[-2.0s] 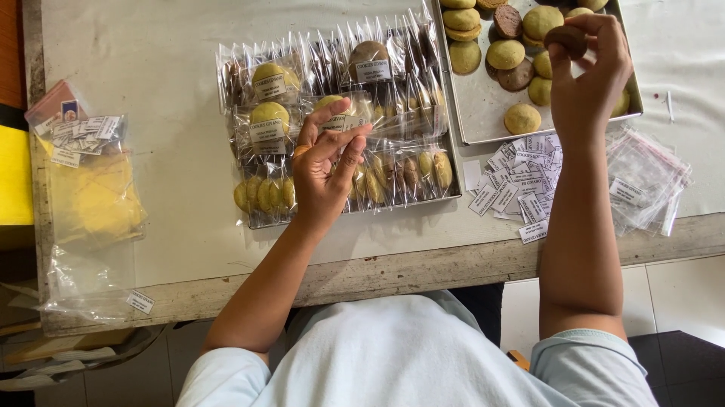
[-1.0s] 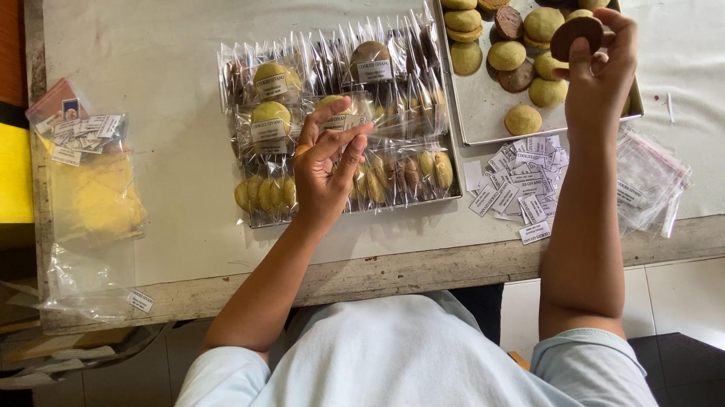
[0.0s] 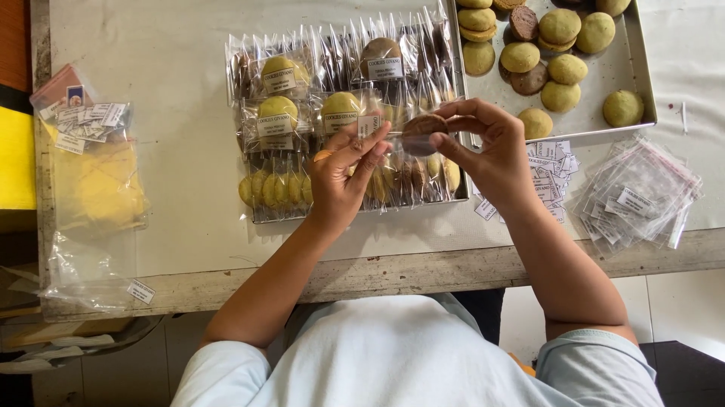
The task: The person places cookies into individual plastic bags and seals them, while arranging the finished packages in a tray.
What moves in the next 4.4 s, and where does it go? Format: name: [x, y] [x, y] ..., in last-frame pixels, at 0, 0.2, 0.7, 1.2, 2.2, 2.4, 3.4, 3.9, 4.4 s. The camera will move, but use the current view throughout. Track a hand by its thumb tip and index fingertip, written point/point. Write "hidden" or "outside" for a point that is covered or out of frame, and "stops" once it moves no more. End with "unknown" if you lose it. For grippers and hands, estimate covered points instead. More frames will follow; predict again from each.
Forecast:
brown round cookie: [424, 132] [415, 141] [410, 146] [403, 141] [385, 141] [405, 171] [416, 155] stops
clear plastic bag with label: [391, 129] [402, 136] [405, 144] [407, 139] [401, 144] [425, 172] [415, 132] [407, 141] [410, 139]
left hand: [380, 150]/[384, 127] [389, 155]/[389, 128] [408, 173]/[397, 117] [401, 167]/[358, 87] [388, 169]/[361, 93] [395, 193]/[402, 118] [390, 158]/[396, 146] [377, 149]/[377, 154] [380, 149]/[380, 143]
right hand: [424, 138]/[433, 115] [415, 148]/[425, 126] [412, 155]/[426, 134] [420, 146]/[426, 128] [551, 66]/[561, 27] [437, 168]/[432, 117] [427, 138]/[437, 116] [430, 135]/[441, 131] [431, 140]/[429, 132]

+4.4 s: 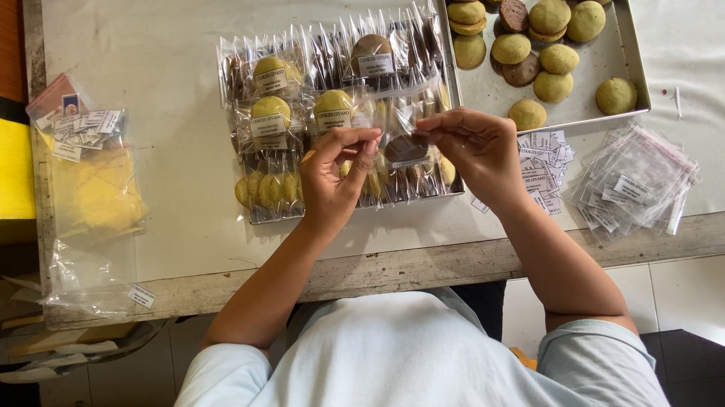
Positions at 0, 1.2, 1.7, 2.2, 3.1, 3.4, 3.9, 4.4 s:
brown round cookie: [406, 149] [408, 149] [418, 154] [409, 141] [397, 48] [361, 53] [361, 60] [361, 60]
clear plastic bag with label: [403, 133] [407, 150] [417, 156] [410, 142] [397, 51] [362, 56] [362, 63] [362, 63]
left hand: [374, 144]/[374, 139] [377, 145]/[379, 147] [380, 154]/[365, 121] [394, 163]/[347, 104] [383, 150]/[353, 96] stops
right hand: [425, 134]/[422, 126] [429, 125]/[434, 131] [446, 118]/[444, 127] [410, 154]/[423, 111] [411, 49]/[427, 21] [367, 51]/[382, 24] [450, 47]/[453, 21] [639, 175]/[665, 164]

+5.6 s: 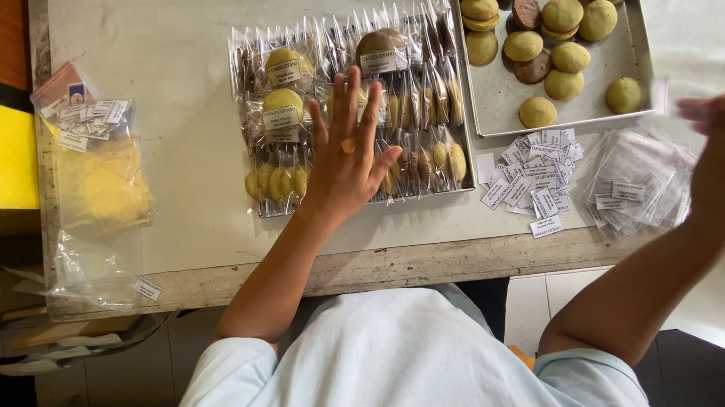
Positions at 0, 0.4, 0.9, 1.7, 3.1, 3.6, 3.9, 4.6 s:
clear plastic bag with label: hidden [435, 164] [411, 136] [426, 142] [441, 148] [426, 137] [424, 148] [411, 129]
left hand: [403, 147]/[374, 88] [413, 181]/[396, 100] [388, 136]/[379, 109] [396, 146]/[361, 105] [413, 174]/[409, 113] [393, 156]/[380, 105] [386, 157]/[369, 123] [382, 147]/[387, 110]

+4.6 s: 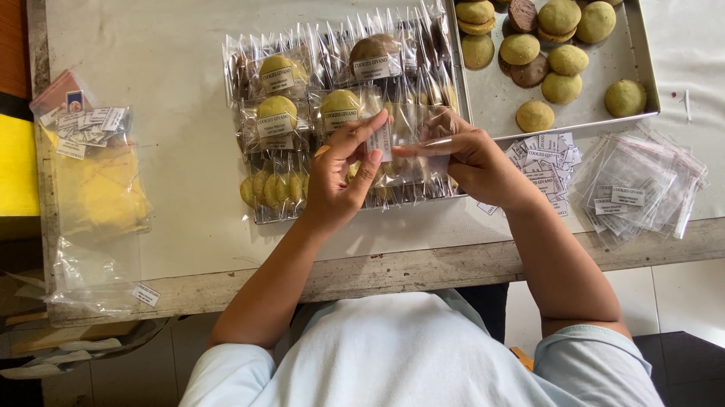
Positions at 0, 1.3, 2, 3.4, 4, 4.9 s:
brown round cookie: [522, 15] [521, 13] [551, 44] [450, 127] [427, 145] [414, 150]
left hand: [376, 156]/[381, 119] [358, 137]/[363, 120] [364, 139]/[370, 123] [367, 137]/[371, 119] [371, 135]/[377, 116] [385, 156]/[388, 120]
right hand: [433, 162]/[399, 151] [510, 22]/[531, 5] [523, 50]/[555, 26] [462, 121]/[463, 131] [447, 138]/[436, 154] [437, 141]/[430, 155]

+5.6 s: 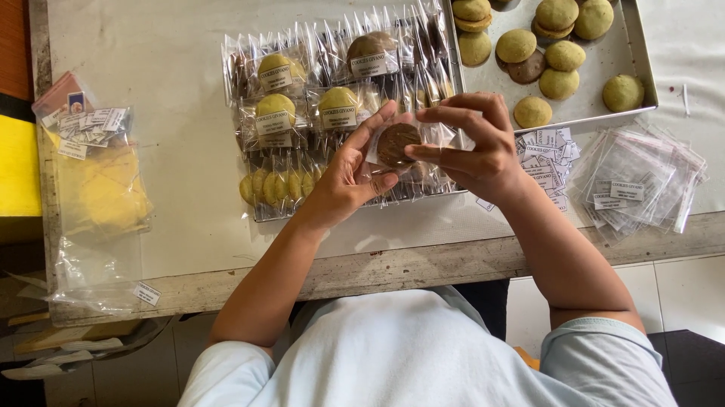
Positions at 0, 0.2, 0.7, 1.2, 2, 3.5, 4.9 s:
clear plastic bag with label: [408, 145] [406, 143] [406, 147] [417, 165] [399, 134] [404, 152] [404, 98]
brown round cookie: [399, 146] [394, 143] [389, 144] [403, 163] [397, 150] [401, 149] [402, 95]
left hand: [398, 180]/[391, 108] [390, 169]/[388, 105] [389, 166]/[394, 110] [384, 172]/[412, 139] [376, 143]/[374, 138] [375, 146]/[387, 143] [362, 133]/[363, 95]
right hand: [422, 141]/[416, 149] [417, 145]/[414, 146] [467, 149]/[465, 138] [423, 165]/[417, 141] [426, 122]/[447, 98] [430, 126]/[435, 127] [423, 92]/[439, 72]

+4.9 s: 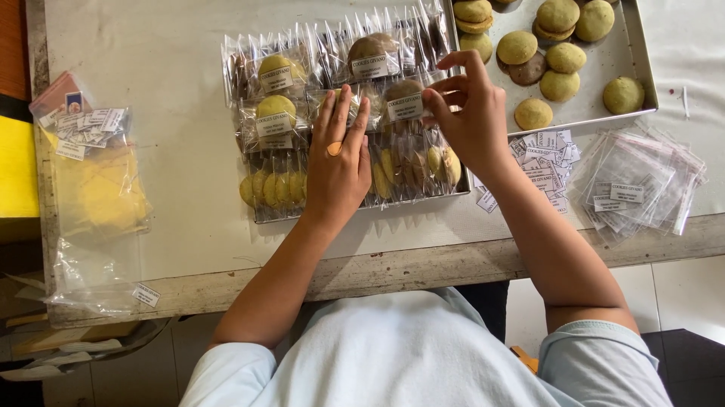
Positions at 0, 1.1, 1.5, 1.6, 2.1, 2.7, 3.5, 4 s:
clear plastic bag with label: hidden [633, 168] [656, 156] [623, 151] [408, 128] [417, 149] [434, 152] [434, 151]
left hand: [362, 134]/[364, 97] [369, 142]/[378, 109] [389, 151]/[390, 117] [402, 169]/[398, 124] [386, 157]/[386, 118] [389, 158]/[381, 113] [393, 158]/[370, 163] [407, 175]/[398, 119]
right hand: [424, 94]/[440, 74] [661, 156]/[668, 161] [698, 127]/[671, 119] [639, 128]/[642, 110] [433, 103]/[439, 104] [456, 112]/[424, 134] [411, 167]/[407, 154] [404, 161]/[405, 149]

